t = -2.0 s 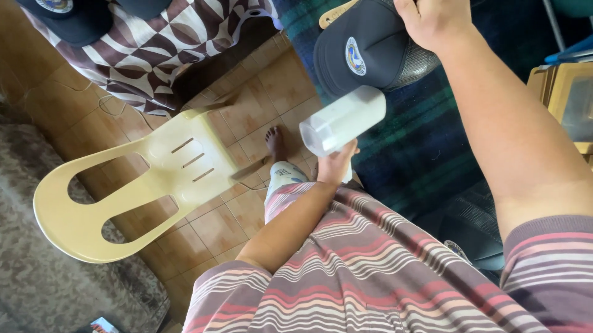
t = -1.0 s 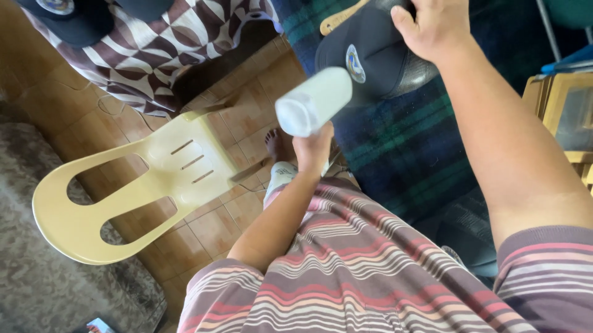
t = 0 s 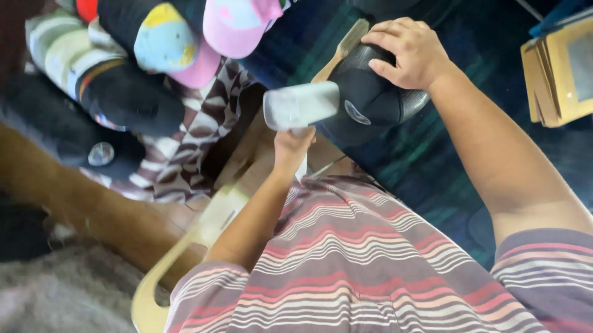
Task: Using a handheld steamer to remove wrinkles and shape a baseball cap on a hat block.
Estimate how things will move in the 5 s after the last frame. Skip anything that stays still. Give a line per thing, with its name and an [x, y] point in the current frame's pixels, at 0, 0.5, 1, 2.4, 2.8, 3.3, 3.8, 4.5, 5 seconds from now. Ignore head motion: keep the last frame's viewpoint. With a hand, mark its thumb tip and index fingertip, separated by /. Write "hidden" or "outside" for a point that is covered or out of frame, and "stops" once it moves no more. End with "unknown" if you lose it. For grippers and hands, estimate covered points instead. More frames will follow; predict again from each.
white handheld steamer: [300, 107] [290, 70] [297, 64] [478, 129] [464, 115] [457, 121] stops
black mesh cap with round logo: [372, 91] [378, 83] [384, 78] [382, 79] [382, 79] [380, 89] [384, 85] [394, 63] [388, 75]
left hand: [310, 130]/[314, 132] [296, 106]/[298, 99] [295, 96]/[294, 89] [369, 167]/[380, 156] [319, 102]/[323, 91] [324, 80]/[336, 74] [317, 109]/[327, 94] [354, 47]/[365, 31] [356, 41]/[371, 30]
right hand: [373, 62]/[365, 36] [411, 68]/[434, 49] [411, 62]/[433, 41] [442, 136]/[433, 125] [436, 121]/[428, 132] [378, 134]/[390, 113] [368, 135]/[386, 117] [425, 86]/[441, 67] [414, 90]/[434, 68]

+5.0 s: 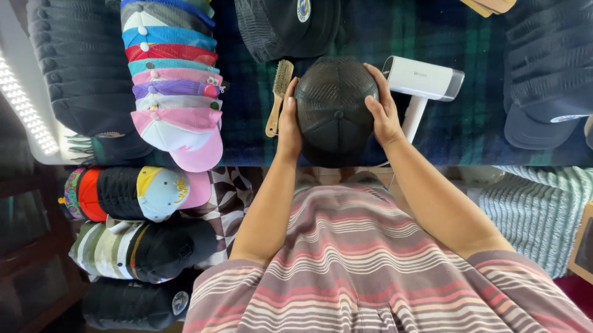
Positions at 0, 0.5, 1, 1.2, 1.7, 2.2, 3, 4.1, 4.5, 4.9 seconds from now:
left hand: [292, 98]/[296, 78] [292, 97]/[297, 76] [299, 87]/[307, 66] [297, 80]/[311, 66] [298, 72]/[317, 58] [290, 108]/[297, 95] [299, 131]/[314, 134] [299, 132]/[307, 136] [299, 116]/[293, 100] [298, 115]/[292, 93]
right hand: [366, 97]/[368, 65] [374, 93]/[370, 63] [375, 85]/[365, 59] [370, 79]/[358, 58] [374, 67]/[357, 60] [383, 103]/[377, 101] [377, 128]/[354, 127] [372, 137]/[364, 138] [399, 103]/[398, 89] [409, 97]/[400, 74]

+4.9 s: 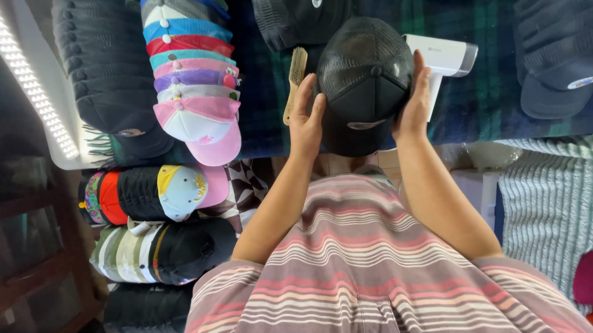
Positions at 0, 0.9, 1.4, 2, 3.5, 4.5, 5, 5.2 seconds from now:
black mesh cap with round logo: [363, 85] [371, 99] [359, 132] [357, 121] [358, 121] [356, 118] [359, 117] [361, 115]
left hand: [322, 98]/[314, 79] [319, 86]/[316, 89] [313, 113]/[314, 112] [311, 98]/[312, 89] [309, 71]/[322, 64] [303, 76]/[312, 87] [339, 99]/[312, 83] [338, 90]/[314, 74]
right hand: [429, 72]/[417, 52] [473, 39]/[435, 84] [425, 77]/[406, 109] [410, 61]/[392, 70] [398, 69]/[396, 64] [413, 58]/[402, 62] [397, 75]/[398, 70] [391, 73]/[391, 58]

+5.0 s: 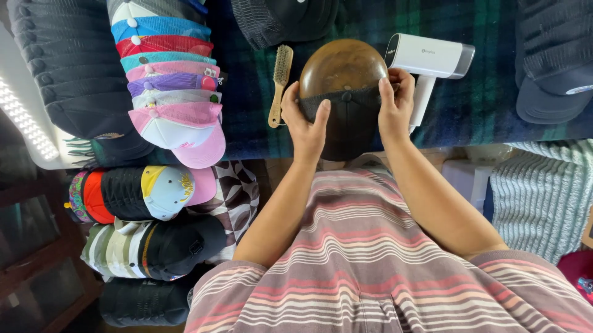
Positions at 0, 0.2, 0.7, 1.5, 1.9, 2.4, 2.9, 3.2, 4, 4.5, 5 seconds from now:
black mesh cap with round logo: [346, 120] [348, 119] [351, 116] [346, 115] [347, 115] [349, 114] [349, 116] [349, 115] [348, 136] [345, 142] [374, 112]
left hand: [324, 102]/[296, 83] [323, 93]/[298, 72] [333, 82]/[307, 54] [297, 76]/[307, 57] [298, 67]/[309, 47] [301, 64]/[317, 49] [295, 60]/[317, 51] [294, 58]/[316, 49] [289, 80]/[299, 71] [294, 133]/[310, 133] [310, 101]/[330, 110]
right hand: [388, 76]/[390, 68] [382, 74]/[383, 55] [392, 62]/[381, 49] [395, 44]/[368, 43] [394, 44]/[366, 38] [393, 40]/[362, 38] [392, 44]/[362, 42] [390, 43]/[366, 42] [409, 73]/[394, 83] [403, 131]/[382, 131] [437, 123]/[397, 112]

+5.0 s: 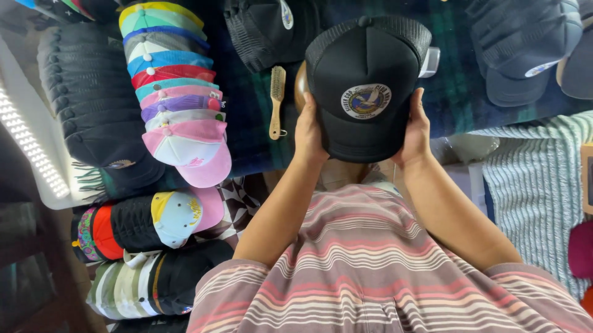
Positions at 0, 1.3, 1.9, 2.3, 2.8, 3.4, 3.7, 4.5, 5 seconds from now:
black mesh cap with round logo: [364, 88] [493, 82] [418, 41] [501, 71] [498, 71] [525, 62] [526, 57] [522, 59] [521, 64]
left hand: [307, 88]/[326, 96] [431, 93]/[447, 98] [372, 80]/[385, 76] [448, 71]/[449, 63] [479, 66]/[454, 61] [534, 52]/[484, 53] [531, 50]/[482, 52] [521, 49]/[483, 44] [491, 42]/[477, 35]
right hand: [419, 85]/[384, 83] [547, 93]/[512, 84] [470, 81]/[447, 85] [548, 101]/[535, 98] [530, 87]/[529, 87] [560, 65]/[551, 62] [571, 55]/[555, 55] [557, 58]/[551, 52] [560, 37]/[564, 19]

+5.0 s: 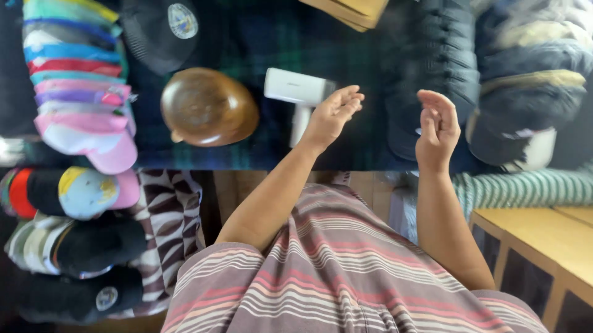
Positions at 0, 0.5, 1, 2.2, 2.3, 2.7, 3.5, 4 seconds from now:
black mesh cap with round logo: [173, 28] [173, 28] [175, 21] [228, 82] [216, 93] [226, 108] [232, 120] [213, 116]
left hand: [357, 101]/[356, 89] [143, 56]/[145, 44] [141, 42]/[138, 31] [169, 93]/[168, 76] [162, 93]/[156, 75] [165, 96]/[168, 85] [157, 63]/[174, 62] [158, 93]/[169, 75]
right hand: [424, 110]/[426, 95] [219, 36]/[222, 31] [220, 29]/[240, 24] [281, 87]/[291, 77] [273, 104]/[282, 93] [277, 125]/[287, 97] [255, 154]/[274, 146] [220, 105]/[226, 87]

